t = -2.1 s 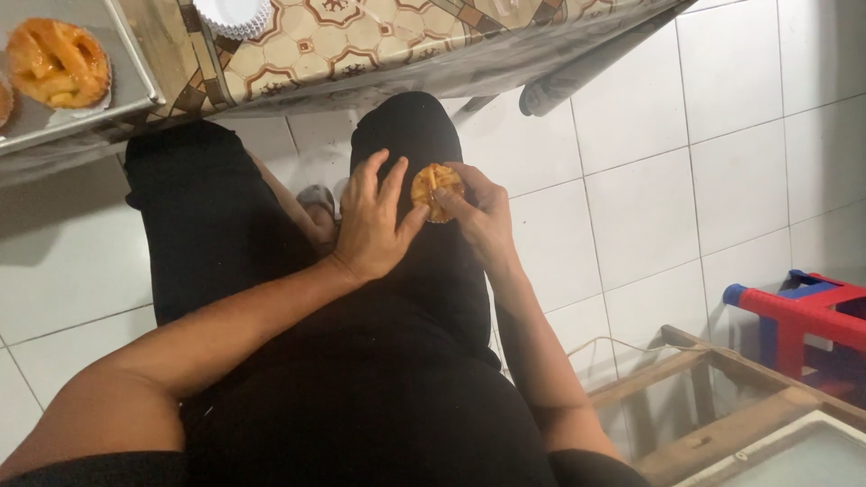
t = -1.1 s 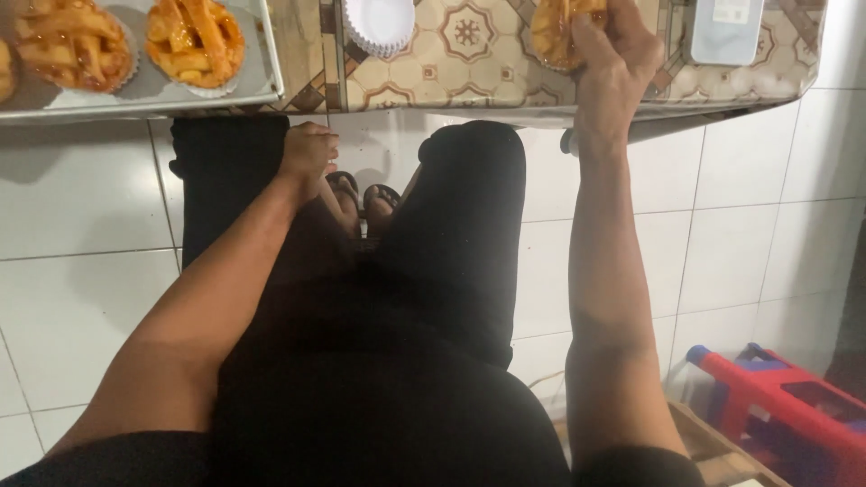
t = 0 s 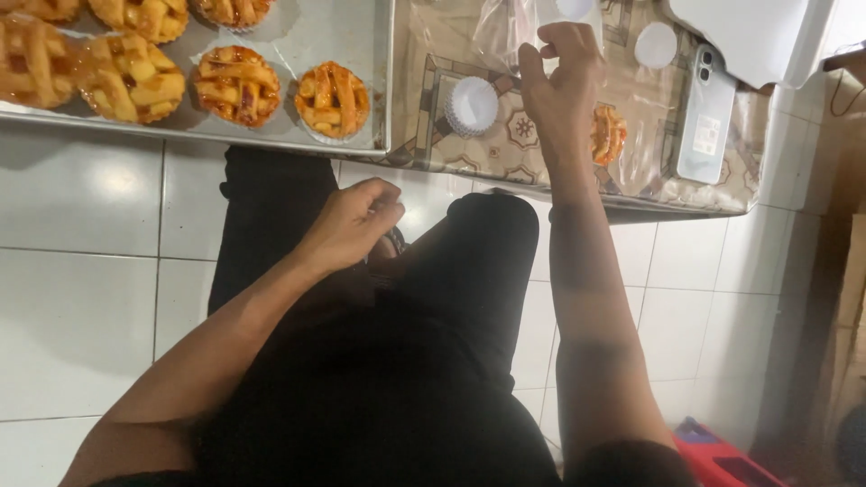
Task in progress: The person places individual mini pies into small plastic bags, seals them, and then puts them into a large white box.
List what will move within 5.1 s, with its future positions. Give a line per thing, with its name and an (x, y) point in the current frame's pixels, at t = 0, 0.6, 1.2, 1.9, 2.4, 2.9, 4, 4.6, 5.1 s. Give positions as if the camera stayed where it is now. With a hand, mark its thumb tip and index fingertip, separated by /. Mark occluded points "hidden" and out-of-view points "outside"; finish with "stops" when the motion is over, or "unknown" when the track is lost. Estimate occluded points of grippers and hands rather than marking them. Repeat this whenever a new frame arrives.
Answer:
small clear plastic bag: hidden hidden (534, 44) (533, 37) outside (638, 62) (640, 195) (657, 245) (596, 227)
left hand: (400, 206)/(403, 205) (466, 149)/(472, 156) (513, 34)/(515, 38) (524, 48)/(489, 60) outside (627, 80)/(587, 76) (636, 230)/(623, 237) (631, 244)/(579, 266) (605, 278)/(580, 266)
right hand: (533, 53)/(532, 46) (555, 36)/(548, 2) (576, 25)/(584, 3) (583, 56)/(603, 66) (596, 53)/(618, 44) (656, 119)/(642, 118) (694, 217)/(726, 190) (636, 279)/(639, 262) (600, 226)/(591, 223)

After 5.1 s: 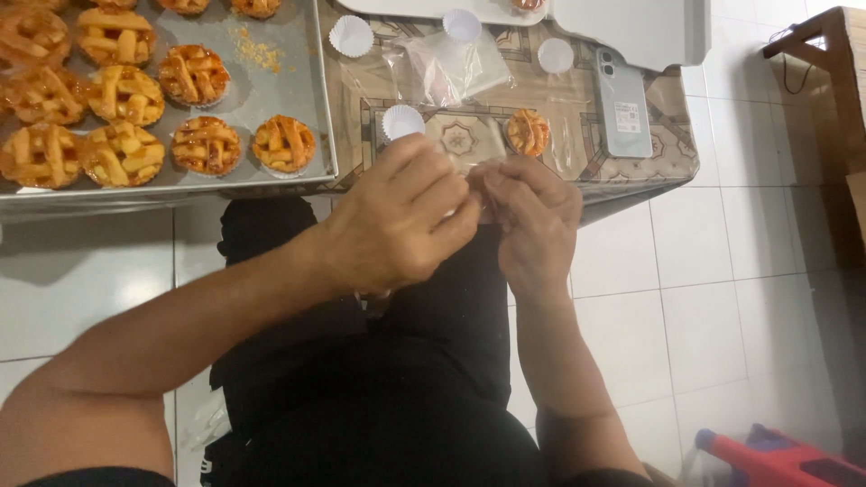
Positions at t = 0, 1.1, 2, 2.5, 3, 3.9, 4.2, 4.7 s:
small clear plastic bag: (474, 173) (440, 190) (434, 177) (441, 166) (451, 162) (420, 154) (415, 156) (438, 164)
left hand: (479, 204)/(461, 203) (447, 169)/(471, 151) (410, 134)/(426, 113) (457, 138)/(441, 134) (427, 127)/(454, 148) (425, 121)/(446, 109) (419, 115)/(417, 84) (423, 100)/(424, 103)
right hand: (488, 178)/(481, 177) (431, 219)/(438, 177) (463, 202)/(442, 178) (461, 188)/(449, 164) (477, 166)/(464, 149) (428, 211)/(410, 169) (424, 228)/(401, 181) (460, 231)/(449, 187)

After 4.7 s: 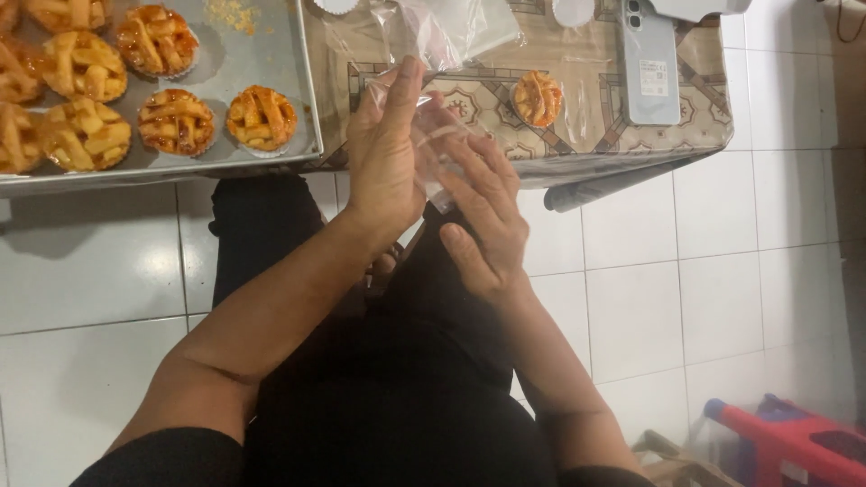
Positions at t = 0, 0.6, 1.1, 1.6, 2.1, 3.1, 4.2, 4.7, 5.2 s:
mini lattice pie in paper cup: (537, 99) (542, 92) (534, 95) (572, 124) (579, 182) (565, 191) (535, 192) (542, 191) (519, 211)
small clear plastic bag: (430, 142) (506, 148) (496, 138) (498, 157) (503, 168) (538, 178) (504, 192) (512, 194) (489, 217)
left hand: (411, 68)/(416, 70) (520, 69)/(500, 90) (503, 62)/(500, 88) (497, 60)/(501, 96) (498, 69)/(493, 111) (538, 79)/(506, 105) (488, 174)/(500, 172) (466, 164)/(520, 186) (451, 178)/(510, 178)
right hand: (454, 219)/(443, 168) (561, 87)/(572, 100) (544, 95)/(542, 88) (582, 127)/(586, 119) (575, 207)/(601, 185) (561, 212)/(590, 198) (556, 198)/(547, 175) (545, 203)/(555, 163) (546, 213)/(534, 170)

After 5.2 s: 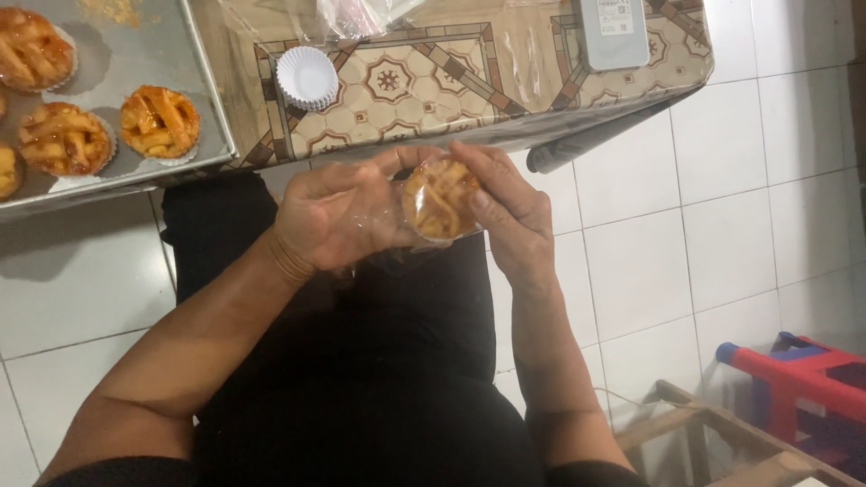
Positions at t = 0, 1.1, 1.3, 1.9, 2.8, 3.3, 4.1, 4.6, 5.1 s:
mini lattice pie in paper cup: (440, 199) (425, 226) (418, 224) (428, 248) (425, 263) (420, 272) (421, 282) (419, 289) (419, 297)
small clear plastic bag: (417, 206) (414, 258) (411, 250) (425, 268) (424, 278) (417, 286) (418, 288) (418, 290) (420, 297)
left hand: (360, 169)/(442, 156) (398, 201)/(416, 178) (401, 199)/(412, 185) (415, 218)/(420, 228) (423, 236)/(417, 243) (420, 245)/(410, 248) (422, 245)/(414, 254) (421, 249)/(414, 254) (426, 258)/(415, 266)
right hand: (478, 194)/(462, 146) (473, 212)/(461, 223) (454, 215)/(448, 224) (454, 233)/(448, 242) (449, 241)/(445, 248) (443, 243)/(439, 252) (442, 247)/(440, 256) (440, 245)/(437, 254) (438, 248)/(432, 257)

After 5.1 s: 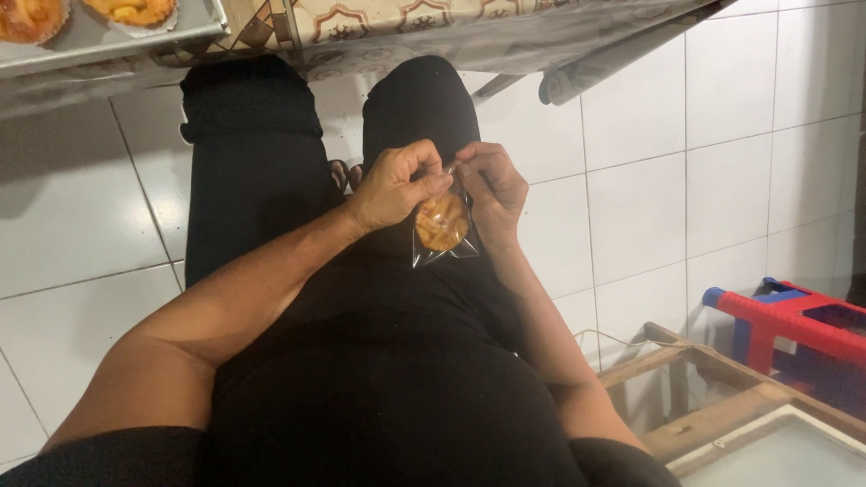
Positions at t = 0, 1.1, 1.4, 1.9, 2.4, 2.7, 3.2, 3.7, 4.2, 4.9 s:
mini lattice pie in paper cup: (441, 221) (439, 202) (418, 175) (468, 194) (475, 174) (474, 198) (474, 223) (477, 222) hidden hidden
small clear plastic bag: (442, 221) (443, 186) (418, 160) (472, 176) (489, 144) (475, 186) (476, 216) (479, 212) (476, 177) (470, 169)
left hand: (451, 176)/(437, 185) (475, 221)/(424, 165) (412, 162)/(446, 147) (458, 179)/(463, 110) (444, 117)/(468, 116) (467, 150)/(472, 153) (471, 203)/(458, 206) (470, 206)/(452, 209) (447, 157)/(442, 176) (444, 151)/(438, 173)
right hand: (462, 165)/(456, 175) (478, 198)/(463, 196) (495, 194)/(488, 169) (455, 208)/(487, 150) (471, 195)/(522, 140) (502, 158)/(481, 150) (503, 173)/(486, 184) (504, 168)/(495, 180) (537, 132)/(530, 148) (532, 112)/(517, 123)

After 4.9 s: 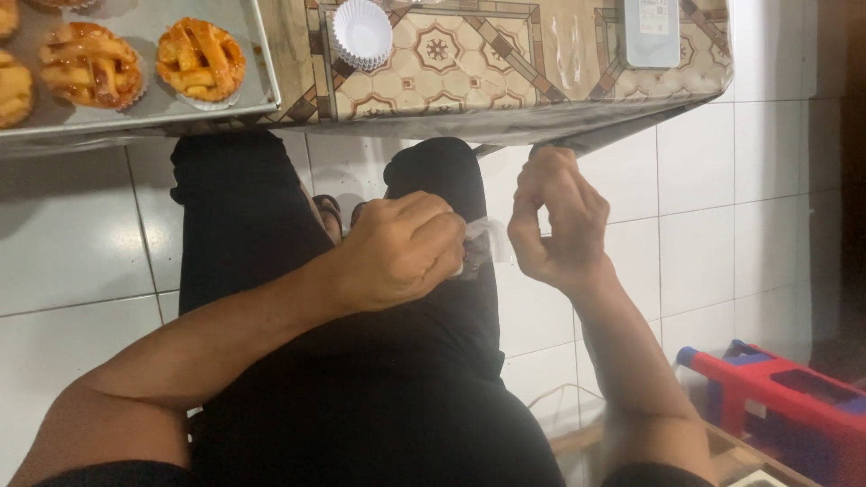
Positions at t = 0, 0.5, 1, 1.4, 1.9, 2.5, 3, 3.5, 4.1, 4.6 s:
mini lattice pie in paper cup: hidden hidden (415, 196) (393, 188) (404, 188) (454, 201) (464, 220) (469, 215) stops
small clear plastic bag: (479, 243) (469, 238) (425, 181) (401, 171) (406, 169) (465, 186) (469, 207) (471, 205) (476, 216) (474, 216)
left hand: (458, 228)/(450, 245) (467, 229)/(457, 236) (380, 173)/(390, 176) (361, 165)/(365, 179) (367, 155)/(378, 173) (438, 154)/(426, 120) (468, 186)/(472, 185) (468, 188)/(470, 185) (462, 212)/(464, 214) (457, 207)/(453, 220)
right hand: (532, 198)/(520, 207) (489, 217)/(478, 227) (570, 52)/(557, 55) outside outside (468, 201)/(441, 148) (502, 204)/(488, 206) (500, 205)/(499, 208) (495, 227)/(489, 227) (499, 227)/(487, 235)

